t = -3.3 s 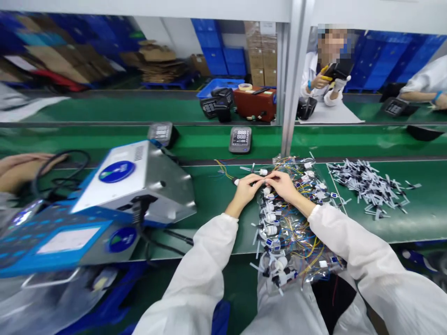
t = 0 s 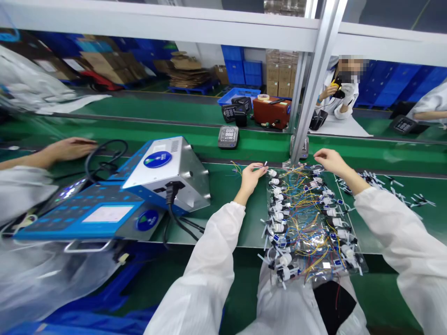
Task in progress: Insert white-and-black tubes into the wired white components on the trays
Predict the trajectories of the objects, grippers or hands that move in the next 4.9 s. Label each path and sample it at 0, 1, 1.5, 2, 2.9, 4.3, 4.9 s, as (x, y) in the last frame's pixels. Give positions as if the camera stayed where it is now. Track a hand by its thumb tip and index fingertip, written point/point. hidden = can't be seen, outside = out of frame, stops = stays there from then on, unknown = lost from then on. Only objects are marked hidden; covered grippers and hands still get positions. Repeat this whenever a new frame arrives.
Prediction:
wired white-and-black component with tube: (273, 172) (269, 162) (272, 165) (254, 174) (272, 170) hidden hidden
left hand: (266, 168)/(262, 165) (254, 161)/(252, 162) (254, 161)/(252, 162) (241, 159)/(241, 161) (265, 167)/(265, 167) (272, 169)/(271, 168) (271, 170)/(271, 170)
right hand: (317, 158)/(316, 156) (345, 142)/(350, 143) (351, 135)/(356, 135) unknown

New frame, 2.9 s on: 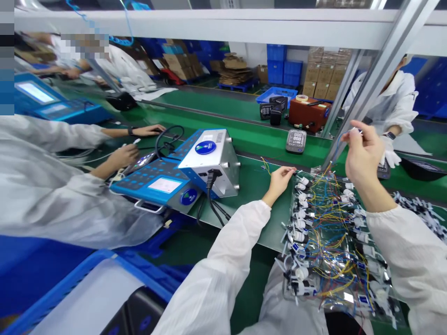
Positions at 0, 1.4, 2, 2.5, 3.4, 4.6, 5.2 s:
left hand: (295, 170)/(295, 171) (302, 175)/(301, 173) (300, 174)/(300, 175) (300, 175)/(300, 176) (300, 177)/(301, 177) (300, 180)/(300, 180) (248, 246)/(253, 258)
right hand: (357, 124)/(357, 118) (304, 173)/(305, 171) (304, 173)/(304, 172) (303, 175)/(303, 175) (302, 176)/(303, 176) (300, 178)/(301, 178) (344, 179)/(342, 182)

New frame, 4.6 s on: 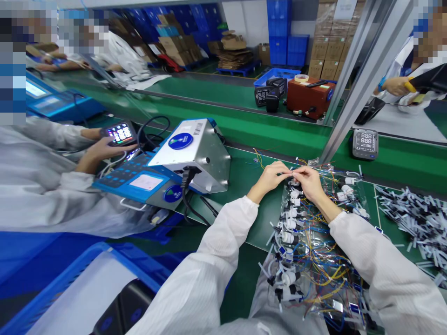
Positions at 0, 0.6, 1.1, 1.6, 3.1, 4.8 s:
clear tray of wired components with tubes fitted: (323, 237) (323, 237) (325, 238) (290, 251) outside outside
left hand: (292, 175)/(293, 175) (226, 252)/(232, 263) (323, 313)/(318, 290) (244, 281)/(226, 271) outside outside
right hand: (292, 174)/(294, 174) (342, 175)/(340, 178) (317, 183)/(315, 174) (313, 197)/(310, 179) unknown

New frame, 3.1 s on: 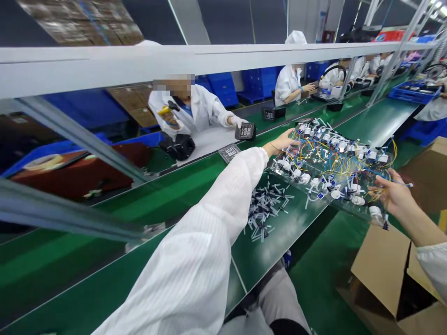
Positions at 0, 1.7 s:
clear tray of wired components with tubes fitted: (334, 167) (313, 176)
left hand: (301, 143)/(295, 131) (280, 148)/(279, 141)
right hand: (375, 178)/(385, 168) (344, 204)/(348, 198)

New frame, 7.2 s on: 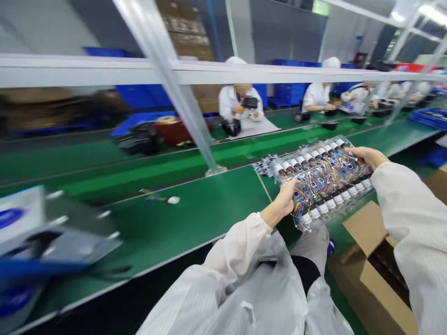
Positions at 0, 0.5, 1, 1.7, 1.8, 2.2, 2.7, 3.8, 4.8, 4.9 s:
clear tray of wired white components in neat rows: (325, 179) (226, 204) stops
white-and-black tube: hidden hidden hidden hidden hidden (290, 182) (281, 189) (275, 210) (271, 213) (270, 214)
left hand: (301, 182)/(302, 183) (205, 230)/(214, 227) (227, 232)/(228, 228) (235, 255)/(241, 245) (236, 249)/(241, 237) unknown

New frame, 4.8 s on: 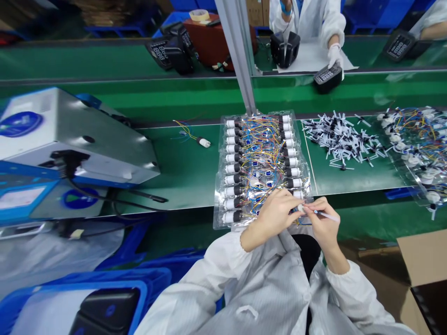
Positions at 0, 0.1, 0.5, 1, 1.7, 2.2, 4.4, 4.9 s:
white-and-black tube: (321, 213) (321, 214) (320, 211) (317, 211) (319, 202) (326, 209) (323, 205) (323, 205)
left hand: (304, 214)/(304, 204) (305, 214)/(306, 205) (307, 213)/(307, 204) (307, 214)/(306, 207) (309, 214)/(307, 204) (310, 216)/(305, 206) (302, 199)/(303, 198) (300, 203)/(304, 194)
right hand: (306, 208)/(310, 212) (306, 208)/(309, 213) (308, 209)/(311, 211) (307, 209)/(309, 212) (309, 204)/(311, 203) (313, 211)/(313, 210) unknown

